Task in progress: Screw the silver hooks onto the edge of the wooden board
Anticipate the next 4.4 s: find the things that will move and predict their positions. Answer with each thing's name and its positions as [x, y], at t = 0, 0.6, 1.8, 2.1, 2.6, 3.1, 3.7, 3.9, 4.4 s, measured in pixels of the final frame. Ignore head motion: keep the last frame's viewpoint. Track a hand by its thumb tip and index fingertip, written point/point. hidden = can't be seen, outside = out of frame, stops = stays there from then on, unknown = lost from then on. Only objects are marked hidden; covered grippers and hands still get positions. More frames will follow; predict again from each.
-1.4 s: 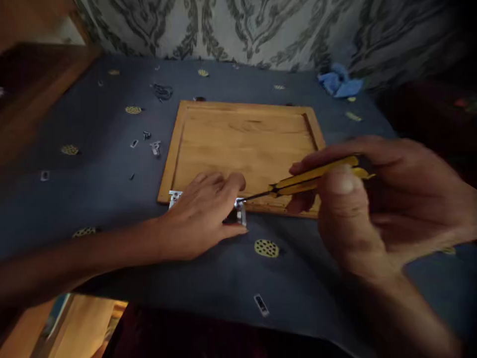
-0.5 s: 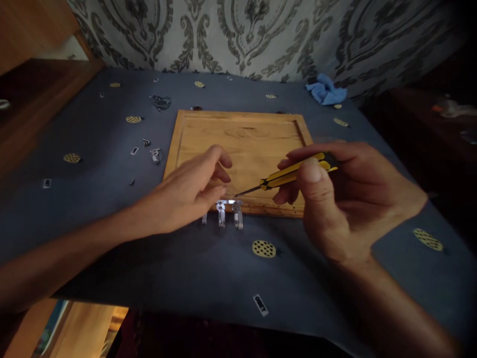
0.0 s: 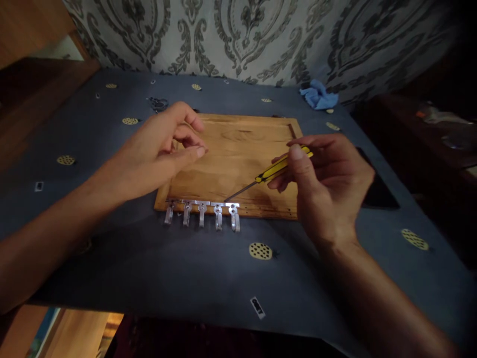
yellow and black screwdriver: [268, 175] [250, 183] stops
small metal screw: [125, 185] [125, 185] [148, 176] [251, 172] [275, 168] [270, 176] [248, 187] [241, 197] [237, 207]
left hand: [205, 149]/[202, 135] [116, 120]/[112, 112] [146, 179]/[143, 172] [238, 172]/[254, 175] [274, 158]/[275, 173] [268, 172]/[266, 183] [229, 220]/[234, 194] [229, 235]/[238, 195] [238, 238]/[237, 203]
right hand: [282, 144]/[289, 151] [258, 164]/[262, 171] [253, 168]/[256, 177] [241, 197]/[231, 201] [272, 173]/[256, 186] [272, 174]/[264, 182] [248, 190]/[251, 194] [241, 198]/[238, 203] [236, 205]/[235, 213]

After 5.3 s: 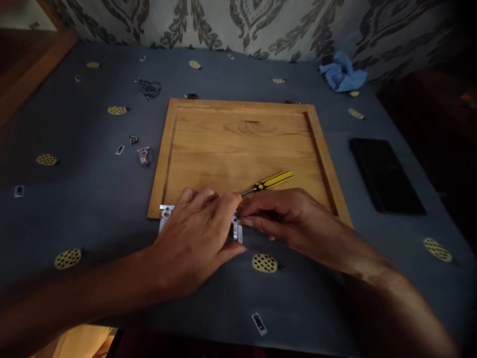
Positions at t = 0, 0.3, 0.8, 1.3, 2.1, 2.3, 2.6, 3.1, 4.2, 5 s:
right hand: [240, 219]/[238, 227] [239, 218]/[236, 226] [236, 217]/[237, 229] [227, 216]/[239, 232] [237, 221]/[240, 229] [236, 221]/[238, 228] [228, 218]/[241, 230] [224, 220]/[242, 230] [221, 221]/[238, 230] [244, 217]/[238, 215]

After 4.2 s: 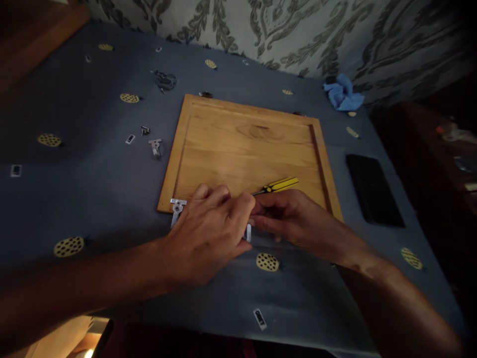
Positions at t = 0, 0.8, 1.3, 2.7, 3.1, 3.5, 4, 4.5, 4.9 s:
yellow and black screwdriver: [268, 189] [268, 189] [266, 189] [335, 210] [341, 218] [320, 225] [332, 184] [274, 176] [274, 176]
right hand: [237, 219]/[248, 229] [257, 217]/[251, 215] [287, 191]/[273, 182] [364, 198]/[344, 202] [356, 211]/[345, 206] [319, 224]/[328, 217] [362, 175]/[345, 178] unknown

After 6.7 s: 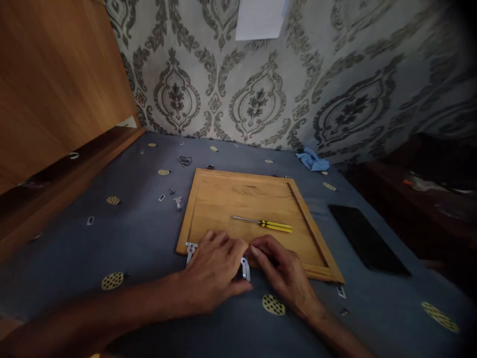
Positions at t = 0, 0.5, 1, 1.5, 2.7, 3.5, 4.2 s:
left hand: [252, 291]/[245, 258] [251, 288]/[244, 254] [246, 282]/[247, 246] [250, 285]/[251, 247] [246, 280]/[249, 253] stops
right hand: [252, 248]/[250, 254] [253, 247]/[250, 253] [254, 248]/[251, 252] [255, 249]/[253, 253] [253, 262]/[246, 261] [254, 266]/[243, 265] [250, 266]/[239, 258]

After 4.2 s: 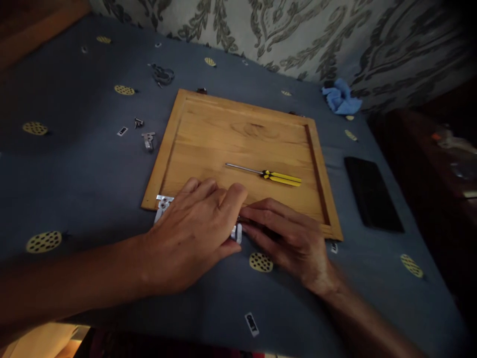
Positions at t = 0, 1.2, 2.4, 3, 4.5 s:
yellow and black screwdriver: [265, 174] [379, 184] [331, 216] [304, 209] [304, 215]
right hand: [242, 224]/[229, 214] [475, 157]/[420, 169] [389, 205]/[369, 195] [296, 187]/[300, 206] [315, 216]/[307, 183]

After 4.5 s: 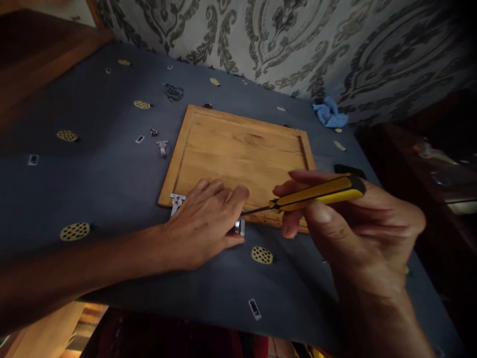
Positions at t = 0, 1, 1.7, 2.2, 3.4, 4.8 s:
yellow and black screwdriver: [294, 201] [299, 203] [289, 200] [290, 198] [303, 203] [316, 202]
right hand: [301, 201]/[296, 178] [289, 201]/[314, 195] [279, 201]/[288, 191] [277, 198]/[284, 191] [291, 201]/[308, 194] [320, 195]/[313, 187]

